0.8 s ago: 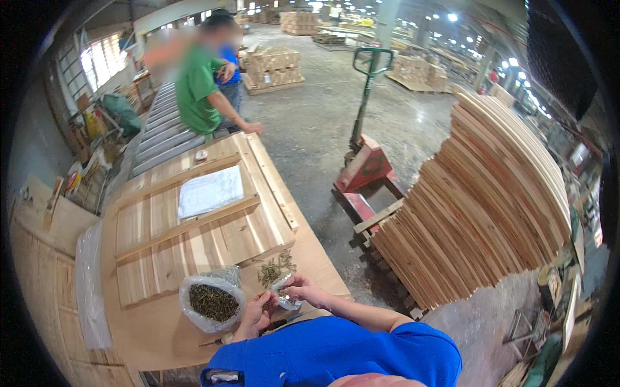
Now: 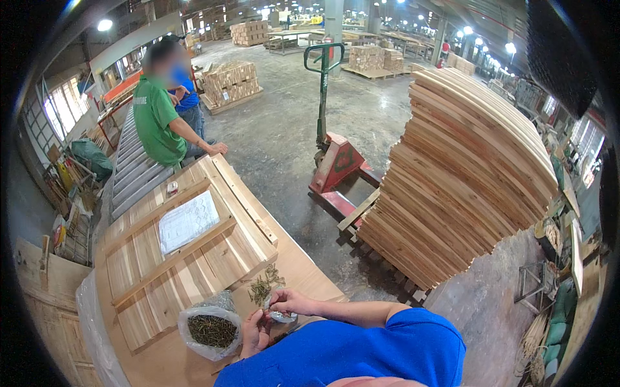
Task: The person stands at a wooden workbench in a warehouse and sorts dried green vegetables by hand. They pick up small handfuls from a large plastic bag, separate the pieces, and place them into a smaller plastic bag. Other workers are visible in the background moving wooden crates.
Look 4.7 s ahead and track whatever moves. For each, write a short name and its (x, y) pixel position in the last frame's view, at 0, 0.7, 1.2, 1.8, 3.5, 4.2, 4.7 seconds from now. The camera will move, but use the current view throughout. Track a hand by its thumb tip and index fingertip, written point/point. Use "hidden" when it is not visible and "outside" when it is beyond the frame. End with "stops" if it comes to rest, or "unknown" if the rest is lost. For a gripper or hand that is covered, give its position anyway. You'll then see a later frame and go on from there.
left hand: (259, 312)/(260, 310) (260, 313)/(262, 312) (258, 302)/(257, 308) (259, 284)/(255, 287) (269, 312)/(270, 310) (266, 312)/(266, 309) (264, 306)/(263, 309)
right hand: (272, 309)/(272, 306) (275, 311)/(276, 309) (278, 293)/(276, 294) (296, 308)/(290, 304) (276, 308)/(270, 302) (276, 310)/(275, 312) (273, 304)/(266, 299)

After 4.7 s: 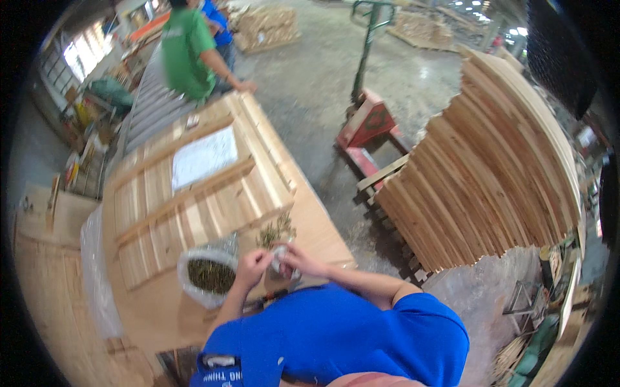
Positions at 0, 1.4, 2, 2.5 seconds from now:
left hand: (271, 257)/(269, 260) (253, 288)/(256, 282) (255, 295)/(257, 289) (253, 294)/(259, 291)
right hand: (282, 256)/(274, 249) (233, 282)/(223, 276) (222, 283)/(216, 279) (225, 282)/(224, 279)

